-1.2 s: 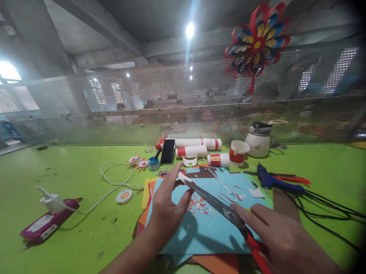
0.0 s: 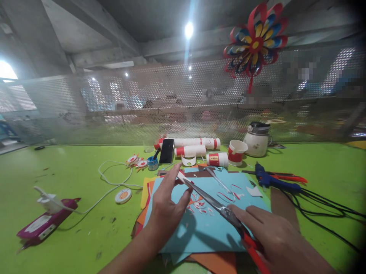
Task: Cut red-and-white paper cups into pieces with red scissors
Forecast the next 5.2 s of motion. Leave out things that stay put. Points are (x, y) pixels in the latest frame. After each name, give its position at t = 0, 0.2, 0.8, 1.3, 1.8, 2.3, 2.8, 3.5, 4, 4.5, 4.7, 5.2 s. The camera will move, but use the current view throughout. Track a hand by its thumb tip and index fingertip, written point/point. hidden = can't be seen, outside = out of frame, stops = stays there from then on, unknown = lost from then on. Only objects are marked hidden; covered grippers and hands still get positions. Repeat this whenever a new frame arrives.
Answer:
red-handled scissors: (232, 218) (232, 218) (244, 197) (240, 196) (239, 196) (224, 189) (222, 192) (242, 192) (225, 234) (222, 228) (224, 229) (226, 230)
cut paper cup bottom: (183, 179) (183, 178) (184, 179) (183, 180) (195, 188) (209, 202) (212, 200) (197, 190) (181, 179) (183, 182) (184, 182) (183, 178)
left hand: (186, 189)/(182, 166) (186, 189)/(182, 166) (189, 188)/(184, 166) (190, 186)/(183, 170) (200, 202)/(193, 177) (211, 221)/(208, 195) (203, 194)/(219, 194) (188, 187)/(197, 177) (173, 174)/(181, 167) (178, 178)/(185, 171) (178, 178)/(185, 171) (179, 179)/(184, 168)
right hand: (246, 228)/(228, 212) (246, 230)/(227, 213) (255, 208)/(239, 195) (244, 206)/(230, 194) (229, 197)/(229, 208) (220, 205)/(207, 189) (224, 199)/(213, 172) (226, 196)/(222, 183) (220, 242)/(215, 243) (216, 237)/(218, 245) (215, 234)/(219, 245) (214, 235)/(218, 243)

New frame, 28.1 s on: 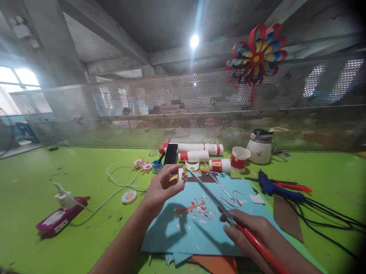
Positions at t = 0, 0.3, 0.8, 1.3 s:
right hand: (223, 226)/(229, 240) (222, 227)/(221, 234) (221, 228)/(220, 213) (239, 236)/(222, 212)

